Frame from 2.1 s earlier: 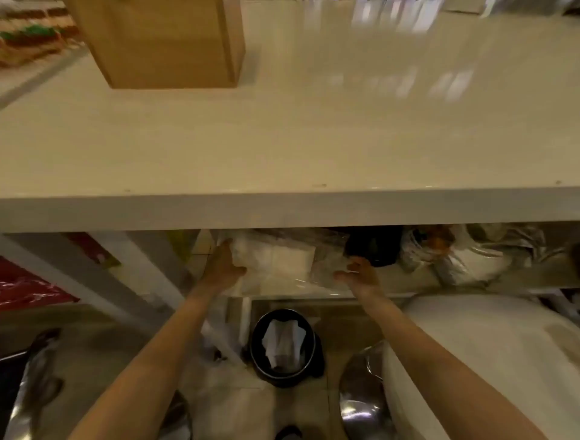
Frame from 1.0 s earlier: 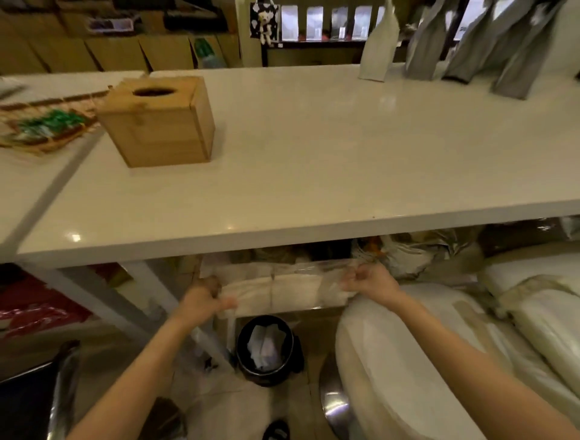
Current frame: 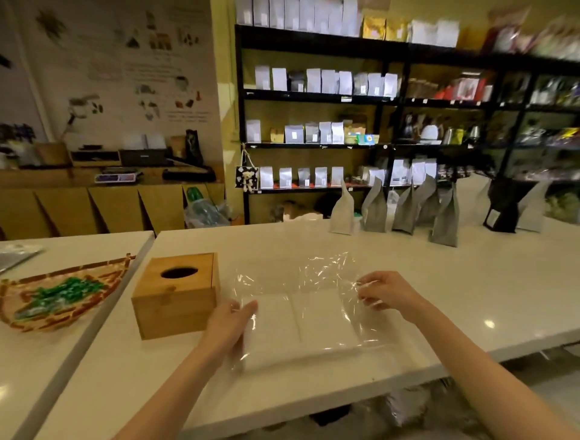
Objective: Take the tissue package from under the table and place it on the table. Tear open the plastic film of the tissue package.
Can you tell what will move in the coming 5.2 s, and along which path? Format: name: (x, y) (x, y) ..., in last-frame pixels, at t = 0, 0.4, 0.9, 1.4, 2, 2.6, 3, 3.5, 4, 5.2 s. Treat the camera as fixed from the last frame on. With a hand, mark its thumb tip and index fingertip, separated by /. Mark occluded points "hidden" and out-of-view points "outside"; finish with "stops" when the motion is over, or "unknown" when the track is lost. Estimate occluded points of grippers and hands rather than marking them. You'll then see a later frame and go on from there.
clear plastic tissue package: (304, 313) (301, 306) (310, 315) (312, 319) (312, 320) (316, 318) (304, 314) (296, 316) (302, 311) (303, 331)
stack of white tissues: (272, 327) (274, 318) (274, 333) (275, 338) (274, 339) (272, 331) (269, 328) (273, 327) (274, 323) (262, 293)
stack of white tissues: (324, 319) (321, 308) (320, 309) (320, 311) (320, 313) (320, 308) (322, 306) (318, 303) (321, 301) (303, 288)
left hand: (260, 301)/(254, 316) (261, 297)/(248, 288) (328, 266)/(328, 262) (327, 272)/(330, 273) (318, 270)/(319, 266) (326, 252)/(332, 273) (296, 266)/(301, 268) (251, 248)/(265, 260) (246, 244)/(275, 267) (289, 296)/(282, 279)
right hand: (360, 294)/(358, 288) (351, 289)/(351, 283) (345, 283)/(352, 279) (350, 279)/(348, 280) (348, 279)/(345, 280) (351, 269)/(352, 267) (341, 256)/(342, 242) (275, 270)/(278, 270) (288, 258)/(288, 260) (320, 311)/(317, 288)

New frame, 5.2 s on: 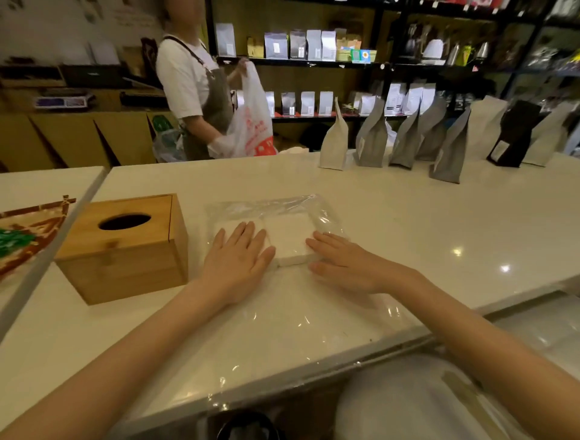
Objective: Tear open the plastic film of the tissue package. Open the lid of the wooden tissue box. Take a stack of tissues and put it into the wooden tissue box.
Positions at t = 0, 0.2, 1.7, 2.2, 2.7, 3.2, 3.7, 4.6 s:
clear plastic tissue package: (290, 286) (286, 274) (275, 240) (275, 240) (275, 240) (269, 256) (295, 254) (318, 248)
stack of white tissues: (240, 241) (236, 233) (220, 227) (220, 227) (220, 227) (226, 226) (239, 230) (246, 226)
stack of white tissues: (290, 238) (285, 227) (276, 217) (276, 217) (276, 217) (282, 215) (284, 214) (284, 209)
wooden tissue box lid: (123, 223) (123, 223) (120, 222) (121, 189) (125, 178) (120, 176) stops
left hand: (273, 247)/(263, 225) (263, 234)/(259, 214) (108, 259)/(100, 204) (101, 187)/(97, 185) (91, 179)/(84, 182) (188, 192)/(184, 172) (292, 313)/(291, 278) (317, 257)/(314, 269)
right hand: (311, 264)/(307, 236) (302, 250)/(299, 225) (137, 242)/(146, 200) (139, 149)/(162, 189) (153, 177)/(154, 187) (235, 207)/(241, 193) (257, 226)/(254, 207) (357, 251)/(347, 262)

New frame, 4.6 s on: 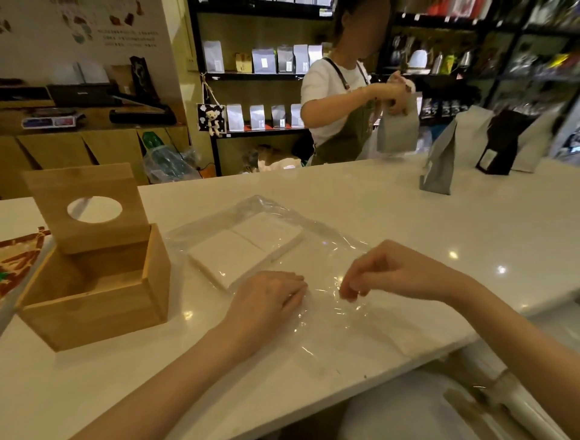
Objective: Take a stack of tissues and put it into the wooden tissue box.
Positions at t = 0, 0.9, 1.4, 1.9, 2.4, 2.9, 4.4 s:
clear plastic tissue package: (304, 281) (281, 278) (280, 282) (284, 276) (284, 285) (275, 298) (201, 245)
stack of white tissues: (227, 257) (227, 257) (239, 265) (307, 312) (359, 345) (353, 259) (64, 249)
left hand: (305, 288)/(304, 297) (255, 218)/(257, 220) (215, 212)/(209, 237) (219, 228)/(205, 234) (211, 238)/(207, 233) (229, 227)/(248, 235) (48, 233)/(49, 229)
right hand: (346, 281)/(336, 292) (265, 293)/(251, 256) (249, 268)/(251, 256) (342, 352)/(313, 312) (384, 369)/(368, 340) (368, 228)/(360, 229) (116, 225)/(120, 229)

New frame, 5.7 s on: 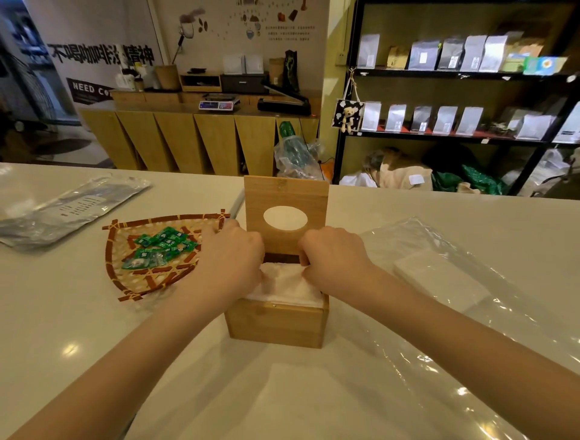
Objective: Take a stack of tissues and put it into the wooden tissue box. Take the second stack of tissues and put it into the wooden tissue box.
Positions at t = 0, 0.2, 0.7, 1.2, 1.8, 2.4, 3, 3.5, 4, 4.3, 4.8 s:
clear plastic tissue package: (444, 322) (444, 322) (444, 322) (444, 322) (444, 322) (444, 322) (467, 344) (488, 361) (435, 335) (433, 333) (427, 313)
stack of white tissues: (440, 279) (440, 279) (440, 279) (440, 279) (440, 279) (440, 279) (440, 279) (440, 279) (449, 280) (476, 310) outside
left hand: (260, 260)/(259, 253) (260, 255)/(258, 253) (262, 289)/(261, 266) (254, 292)/(263, 273) (231, 279)/(248, 259) (459, 293)/(444, 260) outside/(565, 379) outside (425, 250)/(417, 246) (417, 252)/(414, 248) (408, 262)/(408, 248)
right hand: (312, 258)/(301, 256) (306, 256)/(301, 258) (291, 295)/(287, 283) (302, 287)/(307, 289) (304, 280)/(304, 284) (445, 287)/(431, 270) outside (545, 384)/(520, 333) (463, 314)/(443, 278) (520, 369)/(480, 310) outside

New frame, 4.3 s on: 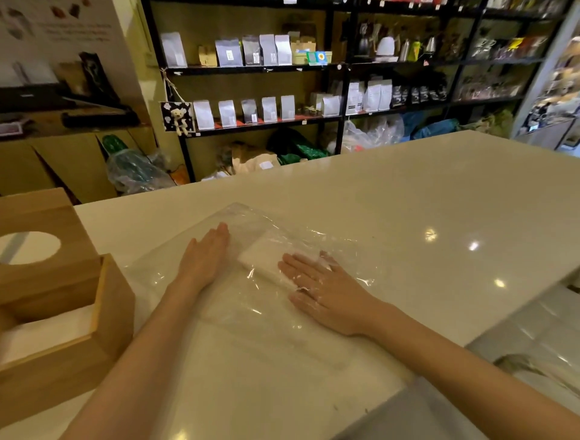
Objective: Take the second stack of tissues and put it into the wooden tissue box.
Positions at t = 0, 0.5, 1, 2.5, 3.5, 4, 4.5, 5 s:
clear plastic tissue package: (258, 295) (252, 278) (253, 273) (228, 285) stops
stack of white tissues: (276, 260) (357, 305) (404, 339) (6, 225) outside outside outside outside
left hand: (223, 230)/(229, 227) (224, 242)/(226, 229) (226, 235)/(224, 249) outside outside outside outside outside
right hand: (296, 292)/(278, 259) (384, 359)/(358, 306) (439, 376)/(411, 341) (49, 182)/(20, 173) (73, 233)/(46, 271) (49, 268)/(61, 265) (64, 266)/(71, 248) (60, 273)/(65, 262)

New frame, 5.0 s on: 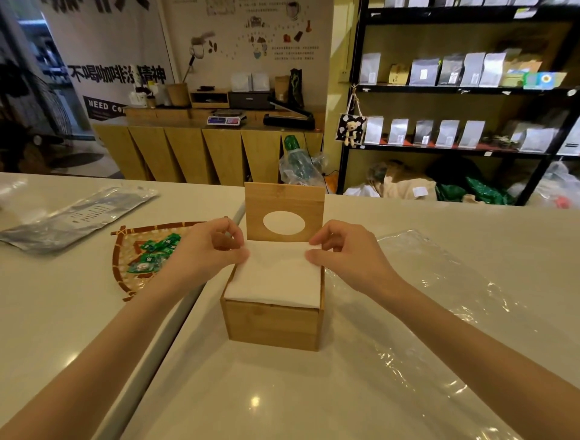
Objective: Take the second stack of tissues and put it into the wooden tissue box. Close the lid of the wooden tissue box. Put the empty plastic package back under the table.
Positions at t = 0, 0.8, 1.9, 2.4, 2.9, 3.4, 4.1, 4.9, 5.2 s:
clear plastic tissue package: (430, 318) (430, 318) (430, 318) (430, 318) (430, 318) (430, 318) (452, 356) (447, 355) (460, 356)
wooden tissue box lid: (285, 220) (285, 220) (285, 220) (282, 222) (281, 247) (279, 276) stops
left hand: (252, 253)/(251, 244) (263, 256)/(269, 265) (252, 300)/(261, 270) (263, 224)/(260, 159) (277, 252)/(282, 221) (262, 314)/(268, 266) (438, 368)/(398, 318) (389, 335)/(389, 306) (388, 313)/(378, 288)
right hand: (303, 251)/(308, 244) (307, 262)/(300, 258) (307, 296)/(304, 285) (306, 211)/(314, 164) (308, 249)/(295, 235) (309, 315)/(300, 288) (504, 312)/(503, 289) (507, 308)/(513, 296) (532, 309)/(535, 284)

